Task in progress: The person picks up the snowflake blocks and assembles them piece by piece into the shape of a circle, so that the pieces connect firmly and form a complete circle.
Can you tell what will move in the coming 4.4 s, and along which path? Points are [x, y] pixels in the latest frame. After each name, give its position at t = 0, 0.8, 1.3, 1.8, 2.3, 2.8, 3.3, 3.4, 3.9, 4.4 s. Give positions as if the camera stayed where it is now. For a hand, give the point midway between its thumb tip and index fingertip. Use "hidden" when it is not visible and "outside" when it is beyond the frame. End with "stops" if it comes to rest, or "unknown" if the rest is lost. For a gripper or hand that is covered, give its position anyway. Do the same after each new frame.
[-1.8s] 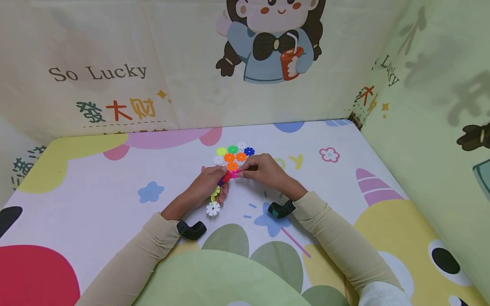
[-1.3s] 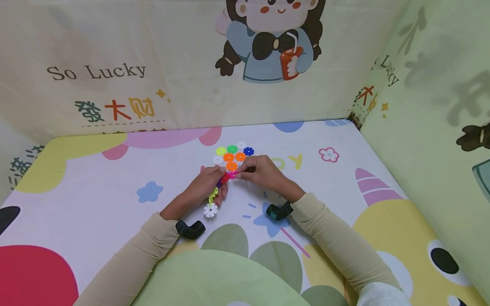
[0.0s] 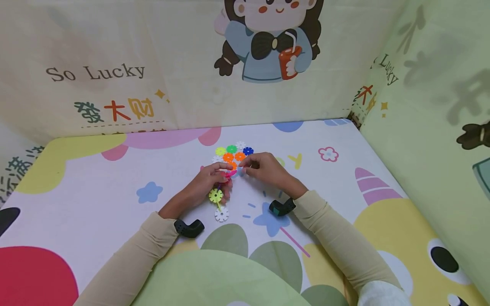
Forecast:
pink snowflake block: [231, 173] [225, 172] [224, 171] stops
left hand: [229, 174] [225, 174] [224, 173] [224, 175] [224, 171] [223, 169] [221, 167] [222, 168] [222, 171] [221, 173]
right hand: [241, 170] [238, 165] [231, 165] [232, 167] [232, 167] [234, 167] [235, 163] stops

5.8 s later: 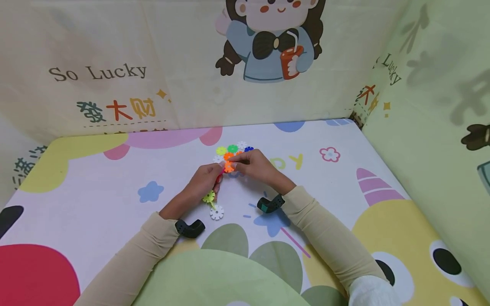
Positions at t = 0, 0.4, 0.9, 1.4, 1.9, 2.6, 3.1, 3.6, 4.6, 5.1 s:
pink snowflake block: [222, 172] hidden hidden hidden hidden [220, 172] [216, 172] [212, 169] [216, 174] [216, 175]
orange snowflake block: [229, 167] [229, 168] [228, 169] [228, 169] [227, 171] [227, 167] [223, 167] [216, 162] [221, 167] [222, 167]
left hand: [221, 174] [222, 174] [221, 176] [221, 175] [221, 175] [220, 171] [217, 167] [214, 162] [221, 166] [221, 167]
right hand: [229, 165] [230, 166] [230, 167] [229, 167] [228, 168] [230, 163] [242, 152] [250, 148] stops

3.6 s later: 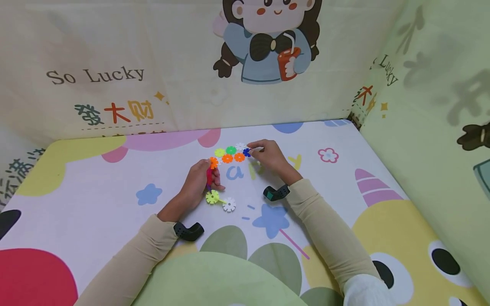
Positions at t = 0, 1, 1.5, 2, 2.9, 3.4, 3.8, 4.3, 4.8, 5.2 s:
multicolored snowflake block chain: [212, 194] [213, 197] [212, 197] [212, 198] [212, 202] [216, 202] [217, 202] [217, 203] [214, 203] [219, 203]
pink snowflake block: [210, 171] [214, 176] [214, 176] [214, 176] [217, 180] stops
orange snowflake block: [214, 163] [220, 168] [221, 169] [220, 169] [224, 173] [225, 173] stops
blue snowflake block: [247, 152] [248, 152] [249, 152] [247, 152] [242, 159] [235, 165] [234, 168] [232, 171] stops
left hand: [212, 164] [219, 168] [219, 168] [219, 169] [224, 171] stops
right hand: [248, 150] [248, 151] [248, 152] [248, 153] [245, 160] [240, 166] [237, 168] [235, 171] stops

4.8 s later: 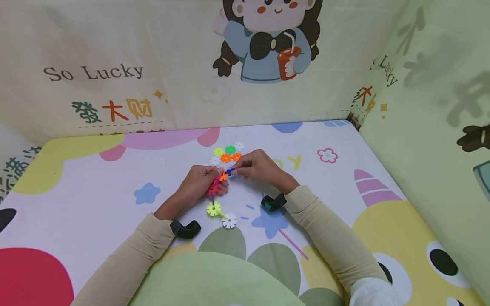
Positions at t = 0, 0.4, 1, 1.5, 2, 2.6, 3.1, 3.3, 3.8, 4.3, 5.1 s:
pink snowflake block: [217, 181] [218, 181] [213, 186] [208, 189] [210, 185] [211, 187] stops
orange snowflake block: [223, 177] [224, 176] [217, 179] [214, 180] [212, 176] [214, 179] stops
blue snowflake block: [230, 171] [230, 170] [224, 172] [220, 171] [216, 166] [219, 170] stops
orange snowflake block: [237, 157] [237, 157] [237, 157] [237, 157] [237, 157] [237, 158] [238, 159] [236, 162] [235, 162] [230, 162] [227, 162]
left hand: [224, 174] [224, 173] [222, 170] [223, 169] [216, 163] [221, 167] stops
right hand: [232, 173] [233, 171] [238, 164] [240, 157] [238, 155] [236, 159] [238, 159] [237, 159] [236, 159] [231, 158] [228, 159]

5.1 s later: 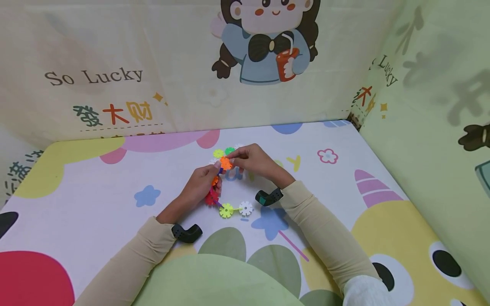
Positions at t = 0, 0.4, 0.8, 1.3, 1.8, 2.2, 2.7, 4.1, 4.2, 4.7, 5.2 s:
blue snowflake block: [220, 171] [220, 172] [219, 174] [218, 175] [215, 176] [213, 177] [213, 179] stops
orange snowflake block: [227, 164] [226, 166] [226, 168] [224, 169] [220, 170] [216, 168] [219, 170] stops
white snowflake block: [239, 147] [239, 147] [239, 147] [239, 147] [239, 147] [239, 147] [239, 148] [236, 156] [236, 157] [234, 166] [231, 169]
right hand: [227, 161] [227, 163] [227, 166] [227, 165] [235, 154] [244, 146] [241, 144] [240, 154] [240, 156] [240, 166] [235, 170]

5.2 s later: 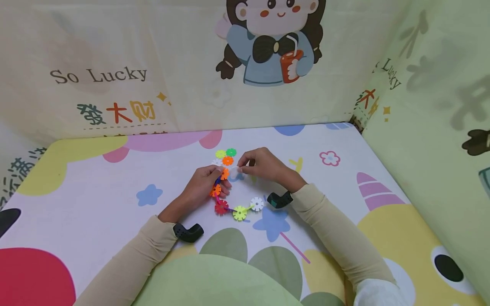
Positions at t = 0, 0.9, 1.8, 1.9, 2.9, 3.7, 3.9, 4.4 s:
white snowflake block: [234, 170] [231, 171] [230, 171] [229, 171] [225, 169] [221, 167] stops
right hand: [238, 171] [234, 173] [231, 173] [231, 173] [239, 154] [231, 150] stops

